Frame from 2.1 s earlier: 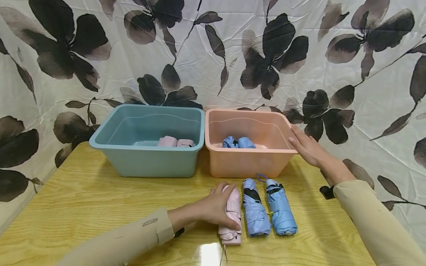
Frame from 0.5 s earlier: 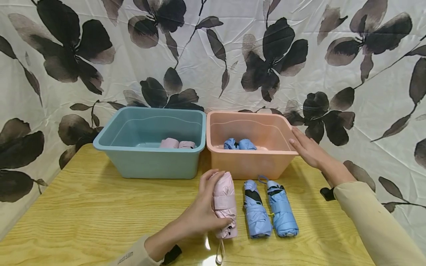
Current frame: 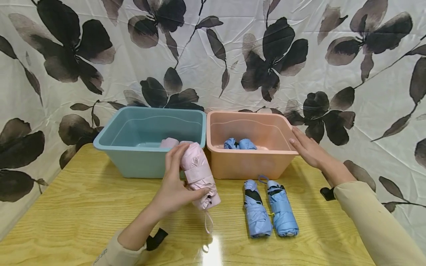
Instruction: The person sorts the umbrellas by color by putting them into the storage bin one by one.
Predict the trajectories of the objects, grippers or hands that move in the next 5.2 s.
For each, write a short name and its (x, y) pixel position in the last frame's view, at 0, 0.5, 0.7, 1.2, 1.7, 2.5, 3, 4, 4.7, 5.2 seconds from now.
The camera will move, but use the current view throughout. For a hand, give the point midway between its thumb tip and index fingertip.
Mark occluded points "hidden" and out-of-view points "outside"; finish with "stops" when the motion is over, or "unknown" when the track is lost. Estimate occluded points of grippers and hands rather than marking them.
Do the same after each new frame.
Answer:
pink folded umbrella: (199, 175) (157, 139) (143, 125) (143, 119) (149, 130) (154, 141) (154, 143) (145, 143) stops
left hand: (193, 167) (147, 131) (135, 117) (138, 109) (148, 127) (151, 142) (150, 144) (133, 127) (114, 135) (114, 135)

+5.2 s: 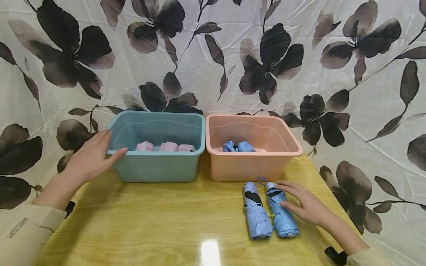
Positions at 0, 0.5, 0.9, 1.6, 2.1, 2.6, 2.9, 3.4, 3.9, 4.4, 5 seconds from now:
sky-blue folded umbrella: (282, 211) (282, 211) (282, 210) (284, 211) (287, 214) (288, 206) (290, 198) (289, 164) (290, 118) (275, 125) (264, 137)
right hand: (271, 193) (270, 213) (277, 216) (275, 223) (275, 224) (275, 207) (279, 190) (288, 153) (292, 100) (273, 106) (256, 123)

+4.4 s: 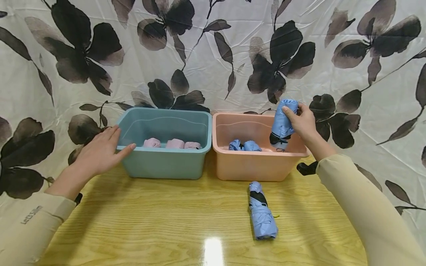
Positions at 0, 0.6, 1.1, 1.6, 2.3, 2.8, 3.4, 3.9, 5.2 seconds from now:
sky-blue folded umbrella: (284, 125) (272, 137) (269, 143) (264, 145) (266, 147) stops
right hand: (281, 106) (263, 122) (260, 133) (258, 142) (256, 141) (259, 134) (269, 149) (248, 202) (244, 229)

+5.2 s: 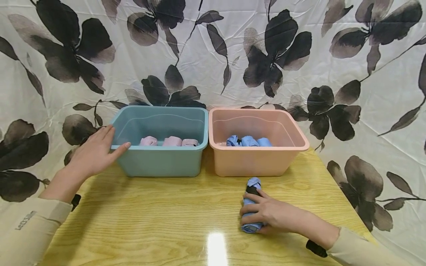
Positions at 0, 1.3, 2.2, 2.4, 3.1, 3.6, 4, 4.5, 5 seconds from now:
periwinkle and black folded umbrella: (252, 206) (251, 173) (249, 120) (242, 125) (226, 134) (221, 136) (220, 136) (219, 139) (221, 140)
right hand: (242, 226) (251, 156) (256, 94) (244, 102) (218, 118) (214, 129) (213, 131) (212, 140) (217, 132)

